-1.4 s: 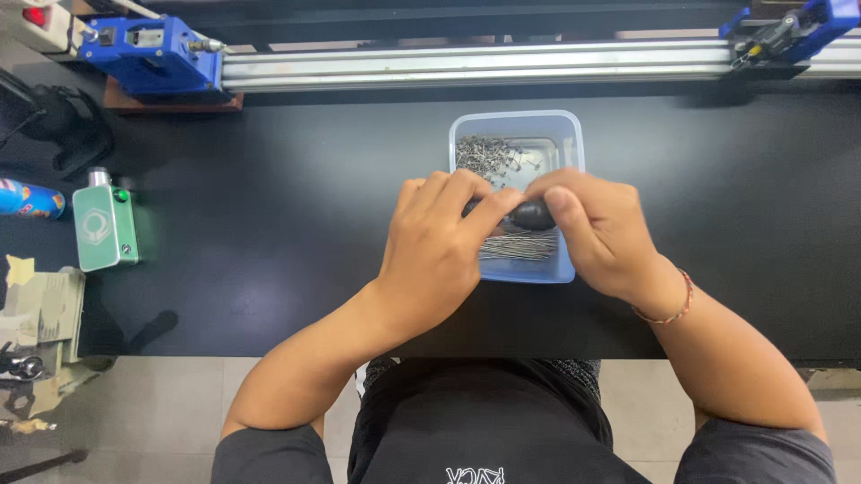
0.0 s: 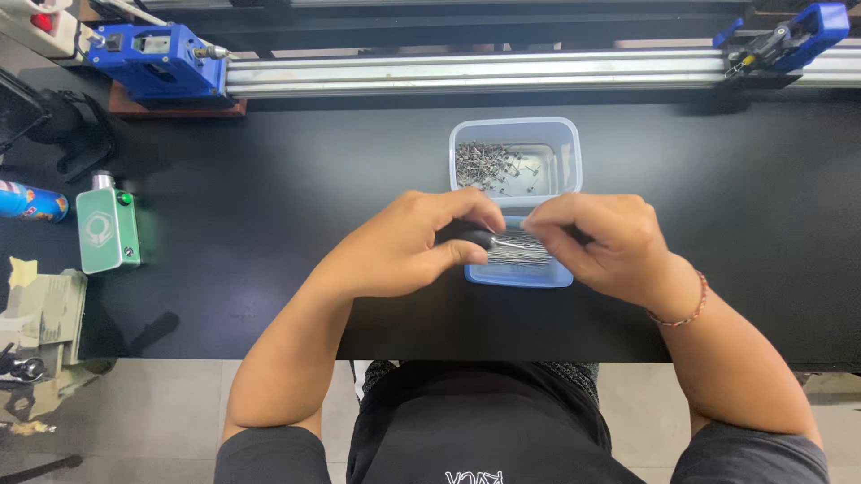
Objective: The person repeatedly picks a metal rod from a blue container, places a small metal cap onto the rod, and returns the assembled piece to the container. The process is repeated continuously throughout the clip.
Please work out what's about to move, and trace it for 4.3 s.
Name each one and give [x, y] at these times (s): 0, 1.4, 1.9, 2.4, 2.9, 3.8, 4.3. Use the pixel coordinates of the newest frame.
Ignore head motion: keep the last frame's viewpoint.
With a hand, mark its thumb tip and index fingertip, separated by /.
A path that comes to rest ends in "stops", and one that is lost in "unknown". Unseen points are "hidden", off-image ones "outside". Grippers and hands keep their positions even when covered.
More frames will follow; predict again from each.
black coil jig handle with metal pin: [470, 238] [480, 210] [478, 206] [482, 213] [492, 214] [471, 210] [471, 211]
black rounded winding cap: hidden [540, 206] [536, 202] [519, 211] [528, 212] stops
thin metal wire: [514, 229] [488, 175] [489, 171] [494, 209] [507, 213] hidden hidden
left hand: [491, 254]/[507, 220] [485, 219]/[501, 193] [483, 215]/[495, 187] [485, 218]/[502, 194] [500, 225]/[504, 194] [473, 217]/[512, 203] [484, 210]/[515, 200]
right hand: [536, 222]/[534, 220] [549, 208]/[547, 190] [541, 209]/[544, 190] [534, 218]/[521, 196] [532, 220]/[516, 210] [535, 238]/[542, 184] [543, 219]/[539, 184]

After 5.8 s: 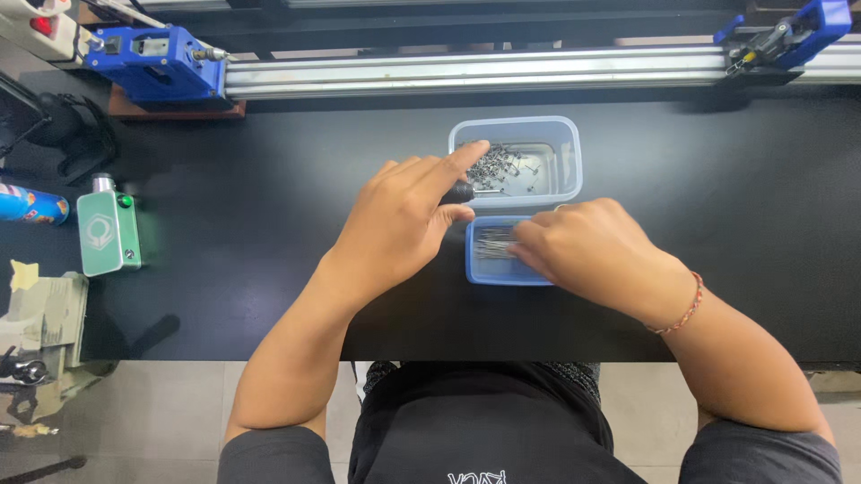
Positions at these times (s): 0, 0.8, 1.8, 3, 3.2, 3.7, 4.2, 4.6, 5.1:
black coil jig handle with metal pin: [457, 192] [475, 257] [482, 211] [470, 209] [494, 212] [489, 211] [491, 213] [471, 209] [442, 168]
black rounded winding cap: hidden hidden [538, 213] [528, 213] [532, 212] [530, 209] [533, 210] [531, 214] [577, 199]
thin metal wire: hidden [523, 262] [491, 174] [506, 207] [509, 213] [506, 211] [507, 211] hidden hidden
left hand: [457, 206]/[480, 150] [501, 270]/[512, 244] [483, 220]/[500, 193] [488, 216]/[509, 198] [482, 201]/[518, 159] [493, 211]/[514, 160] [500, 219]/[516, 179] [495, 219]/[515, 196] [461, 197]/[480, 139]
right hand: [522, 244]/[549, 252] [530, 243]/[517, 251] [550, 222]/[546, 182] [546, 199]/[523, 177] [529, 226]/[530, 196] [535, 228]/[537, 193] [537, 231]/[536, 193] [548, 197]/[527, 191] [550, 215]/[559, 198]

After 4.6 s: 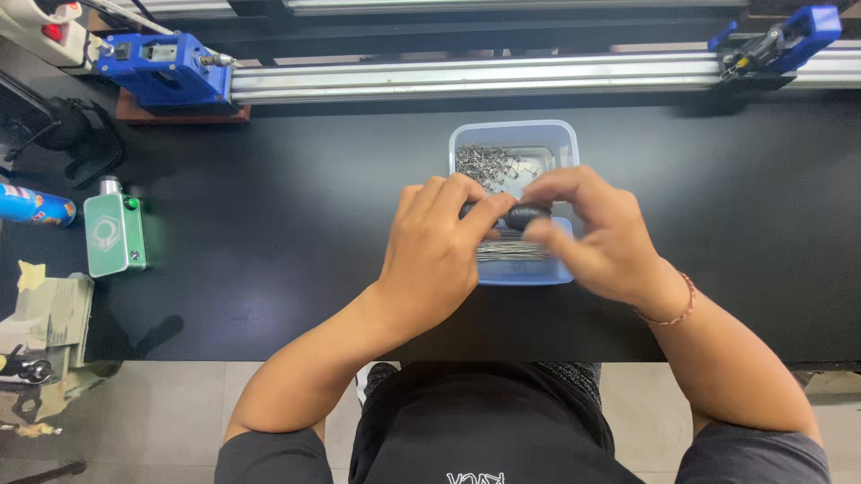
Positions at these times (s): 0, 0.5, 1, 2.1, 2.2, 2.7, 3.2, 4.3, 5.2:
black coil jig handle with metal pin: [470, 211] [441, 172] [452, 192] [483, 220] [478, 212] [487, 218] [481, 216] [489, 215] [475, 214]
black rounded winding cap: [527, 216] [572, 202] hidden [579, 220] [558, 230] [521, 216] [527, 212] stops
thin metal wire: hidden hidden hidden hidden [490, 173] [498, 213] [501, 216] [504, 215] hidden
left hand: [493, 221]/[512, 199] [460, 200]/[478, 144] [471, 211]/[477, 146] [496, 236]/[510, 208] [488, 223]/[499, 194] [487, 221]/[504, 194] [491, 229]/[498, 197] [495, 217]/[510, 165] [496, 225]/[514, 200]
right hand: [544, 200]/[524, 195] [547, 217]/[555, 201] [534, 248]/[535, 250] [545, 227]/[532, 209] [557, 246]/[534, 227] [537, 227]/[530, 204] [535, 232]/[511, 191] [530, 221]/[533, 203] [520, 238]/[525, 203]

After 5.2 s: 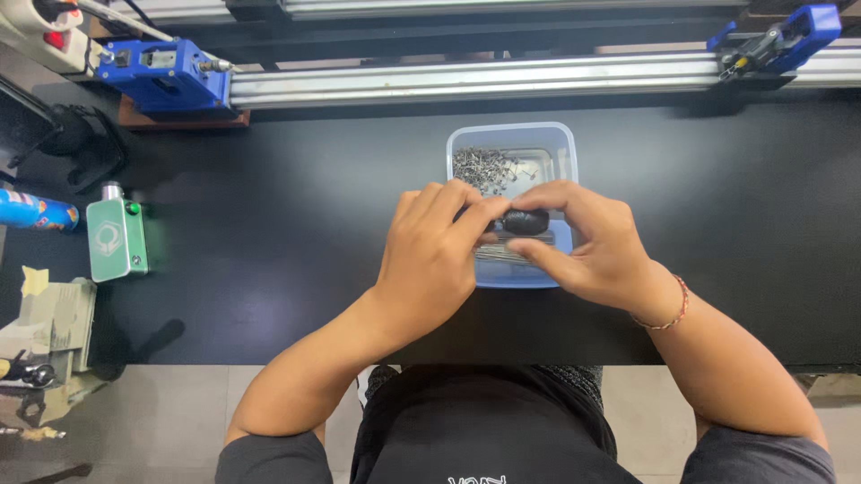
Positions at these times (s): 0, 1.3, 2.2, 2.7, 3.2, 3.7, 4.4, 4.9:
black coil jig handle with metal pin: [471, 218] [474, 256] [479, 220] [481, 221] [476, 224] [464, 216] [484, 219] [487, 223]
black rounded winding cap: [525, 221] hidden [561, 227] [517, 219] [523, 225] [520, 221] [528, 217] [529, 223]
thin metal wire: hidden [517, 258] [488, 184] [493, 216] [499, 237] [501, 235] [500, 219] [501, 222]
left hand: [492, 229]/[510, 204] [500, 278]/[508, 250] [484, 228]/[498, 204] [482, 226]/[498, 200] [487, 236]/[495, 203] [479, 223]/[500, 205] [486, 218]/[502, 178] [479, 219]/[504, 203]
right hand: [517, 242]/[521, 206] [532, 242]/[517, 255] [558, 247]/[536, 223] [535, 229]/[532, 204] [534, 245]/[509, 219] [543, 204]/[521, 189] [527, 236]/[531, 203] [526, 238]/[532, 208]

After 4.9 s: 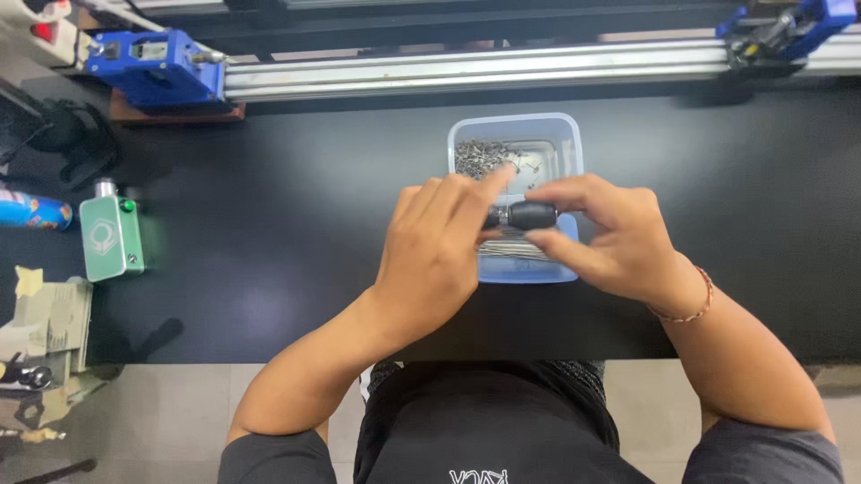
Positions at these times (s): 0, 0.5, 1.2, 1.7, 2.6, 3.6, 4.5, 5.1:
black coil jig handle with metal pin: [490, 216] [494, 226] [447, 179] [457, 198] [483, 246] [482, 215] [492, 218] [497, 222]
thin metal wire: hidden hidden hidden hidden [524, 246] [495, 211] [505, 226] [507, 229]
left hand: [481, 212]/[508, 195] [488, 223]/[516, 205] [451, 192]/[462, 134] [466, 214]/[482, 159] [502, 264]/[521, 243] [485, 224]/[500, 200] [481, 209]/[507, 157] [489, 212]/[523, 185]
right hand: [529, 231]/[535, 200] [521, 240]/[535, 206] [545, 250]/[541, 256] [539, 242]/[553, 248] [532, 233]/[528, 237] [538, 221]/[529, 191] [543, 201]/[555, 262] [547, 185]/[557, 275]

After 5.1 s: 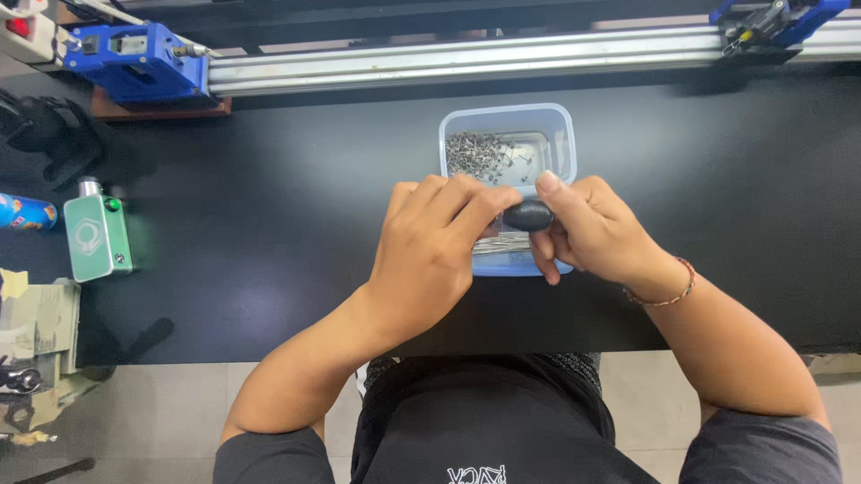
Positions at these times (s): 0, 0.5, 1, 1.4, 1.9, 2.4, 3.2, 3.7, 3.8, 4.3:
black coil jig handle with metal pin: [490, 218] [486, 216] [486, 210] [417, 153] [454, 196] [475, 250] [480, 207] [475, 206] stops
black rounded winding cap: [527, 215] [529, 215] [527, 208] hidden hidden hidden [566, 207] [589, 214] [593, 211] [533, 201]
thin metal wire: hidden hidden hidden hidden hidden [526, 237] [490, 152] [530, 173] [529, 173] [488, 168]
left hand: [482, 208]/[515, 179] [473, 208]/[509, 168] [438, 183]/[497, 150] [416, 163]/[428, 107] [451, 211]/[476, 166] [503, 285]/[509, 249] [487, 209]/[497, 185] [507, 226]/[523, 224] [505, 224]/[523, 222] [480, 209]/[486, 183]
right hand: [540, 179]/[552, 270] [542, 182]/[546, 273] [510, 232]/[526, 197] [500, 230]/[512, 226] [527, 232]/[537, 234] [536, 231]/[522, 245] [564, 220]/[544, 212] [571, 222]/[558, 214] [558, 219]/[558, 209] [541, 211]/[539, 178]

